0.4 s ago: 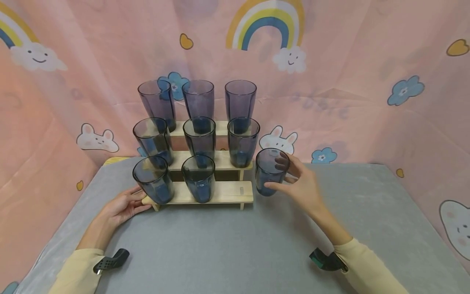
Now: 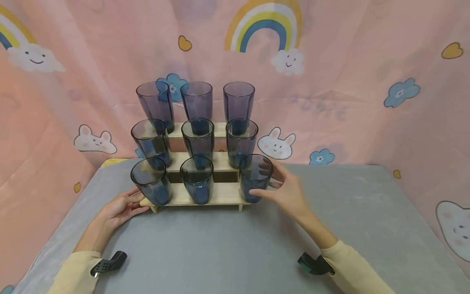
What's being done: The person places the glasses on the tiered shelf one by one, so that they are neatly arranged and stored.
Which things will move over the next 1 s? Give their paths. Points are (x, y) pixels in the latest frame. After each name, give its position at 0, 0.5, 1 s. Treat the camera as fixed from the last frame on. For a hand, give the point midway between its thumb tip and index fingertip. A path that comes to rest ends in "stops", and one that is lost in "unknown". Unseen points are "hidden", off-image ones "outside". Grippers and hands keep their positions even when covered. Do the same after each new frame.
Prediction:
dark blue-gray drinking glass: (255, 177) (242, 179) hidden
right hand: (264, 173) (251, 175) unknown

